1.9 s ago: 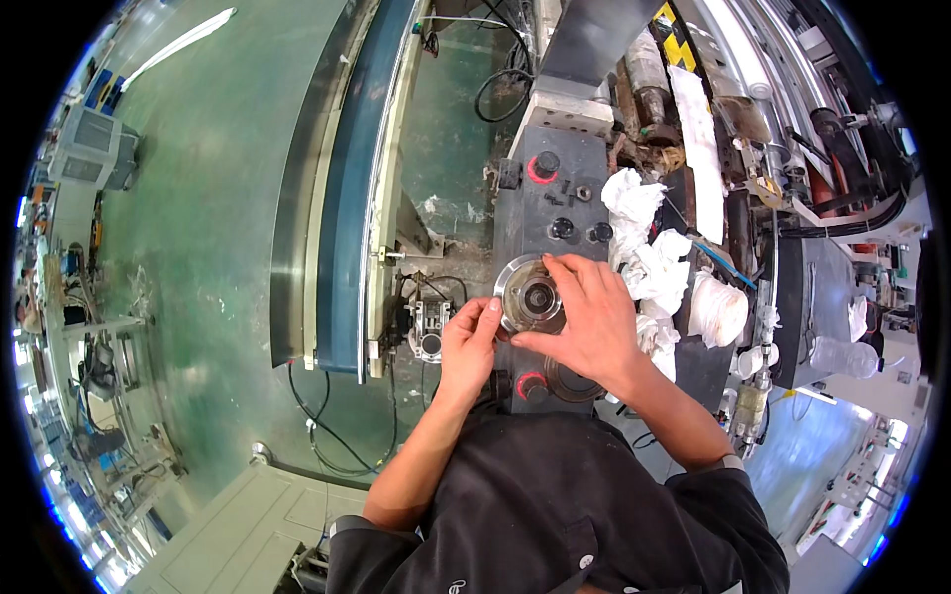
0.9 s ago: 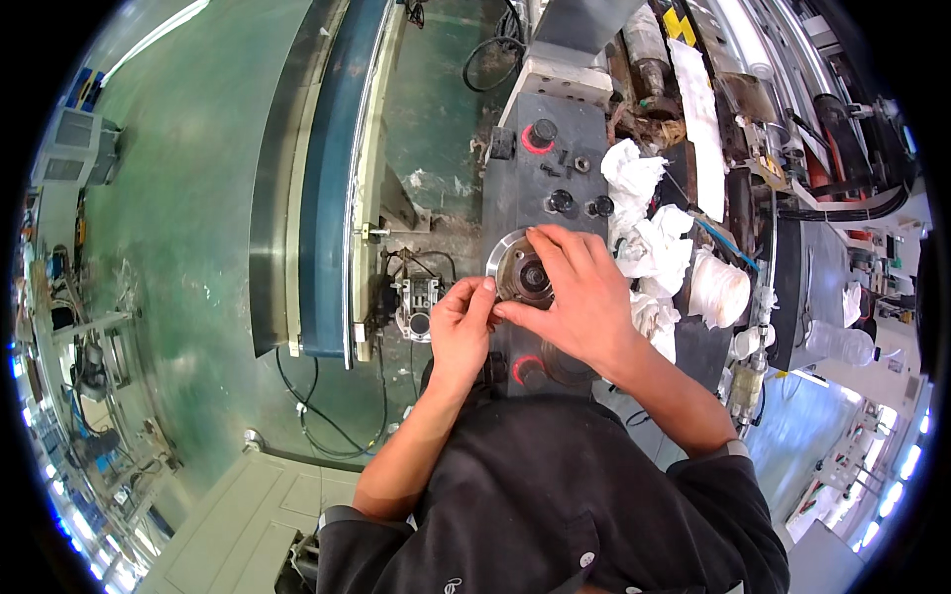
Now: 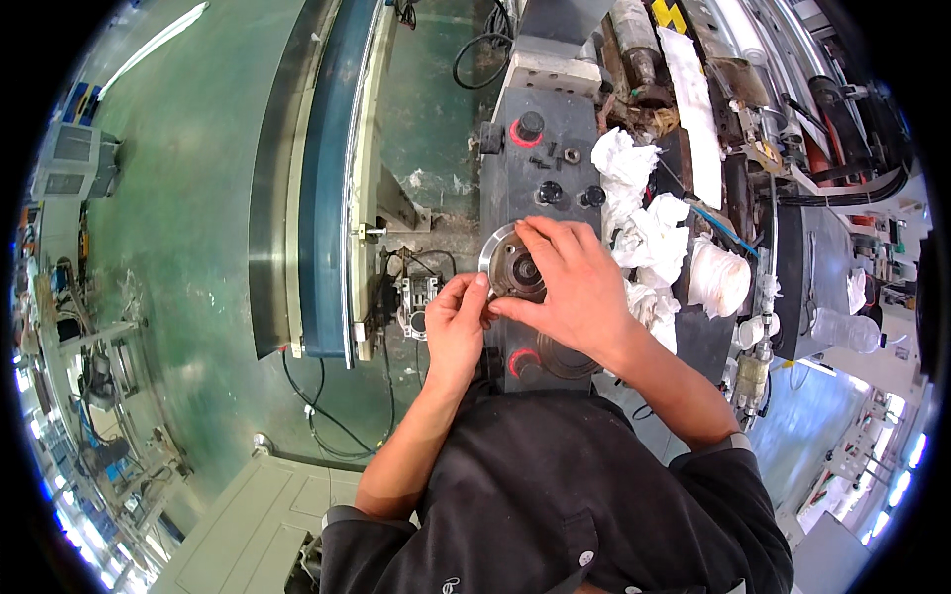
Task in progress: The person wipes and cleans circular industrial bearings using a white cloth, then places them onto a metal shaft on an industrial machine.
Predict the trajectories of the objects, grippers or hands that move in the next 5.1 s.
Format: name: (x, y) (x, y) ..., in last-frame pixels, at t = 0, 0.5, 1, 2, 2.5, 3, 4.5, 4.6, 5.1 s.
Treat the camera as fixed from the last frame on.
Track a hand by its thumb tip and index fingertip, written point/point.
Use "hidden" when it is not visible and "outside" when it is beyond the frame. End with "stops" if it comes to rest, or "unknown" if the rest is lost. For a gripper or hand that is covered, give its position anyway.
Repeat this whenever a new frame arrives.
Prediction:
small black screw: (551, 148) (551, 148) (551, 148) (551, 148) (551, 148) (551, 148) (516, 251) stops
left hand: (479, 278)/(492, 284) (476, 278)/(488, 284) (471, 278)/(484, 284) (470, 277)/(483, 286) (469, 283)/(480, 290) (469, 285)/(481, 290) (507, 277)/(504, 278) stops
right hand: (511, 304)/(529, 229) (541, 318)/(548, 243) (541, 312)/(546, 249) (546, 312)/(554, 246) (558, 308)/(563, 247) (579, 147)/(584, 142) (532, 259)/(528, 243) stops

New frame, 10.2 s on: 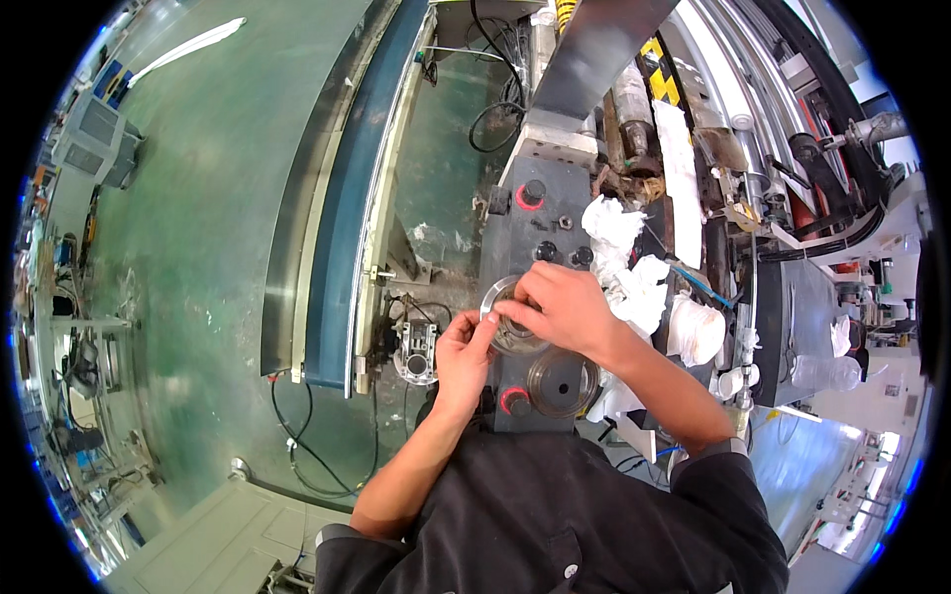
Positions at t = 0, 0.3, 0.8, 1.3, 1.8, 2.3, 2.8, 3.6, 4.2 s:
small black screw: (539, 226) (539, 226) (547, 251) (555, 278) (549, 294) (543, 295) stops
right hand: (512, 305)/(526, 295) (545, 227)/(555, 221) (536, 224)/(543, 215) (562, 281)/(561, 273) (560, 299)/(554, 292) (555, 306)/(551, 293) (550, 304)/(547, 293) (557, 310)/(550, 288) (543, 308)/(542, 289)

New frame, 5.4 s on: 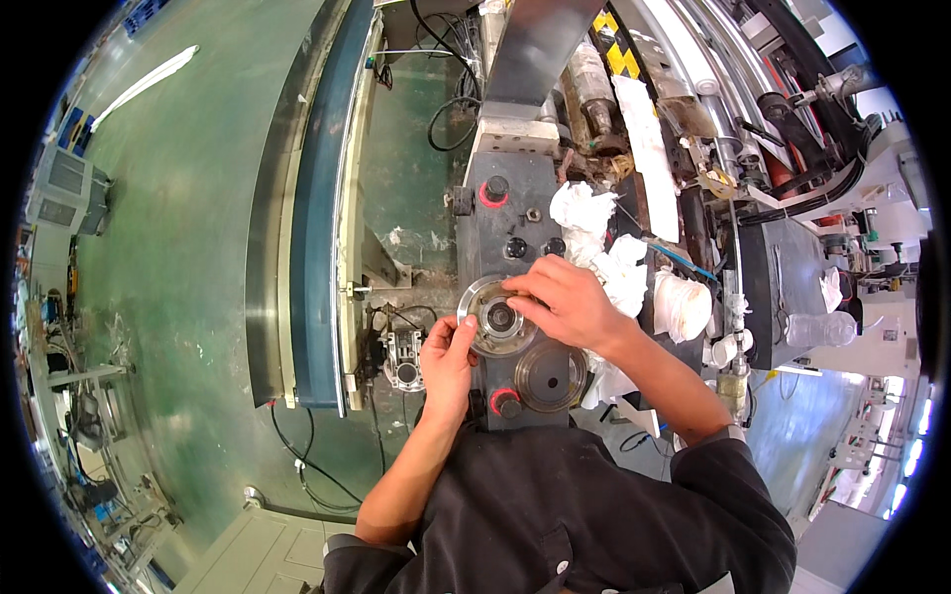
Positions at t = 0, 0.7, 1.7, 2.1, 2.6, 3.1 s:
small black screw: (519, 221) (519, 221) (519, 221) (521, 222) (540, 286) (521, 331)
right hand: (521, 307)/(517, 287) (519, 309)/(517, 288) (533, 215)/(532, 199) (533, 216)/(530, 209) (553, 289)/(548, 275) (537, 339)/(532, 327)

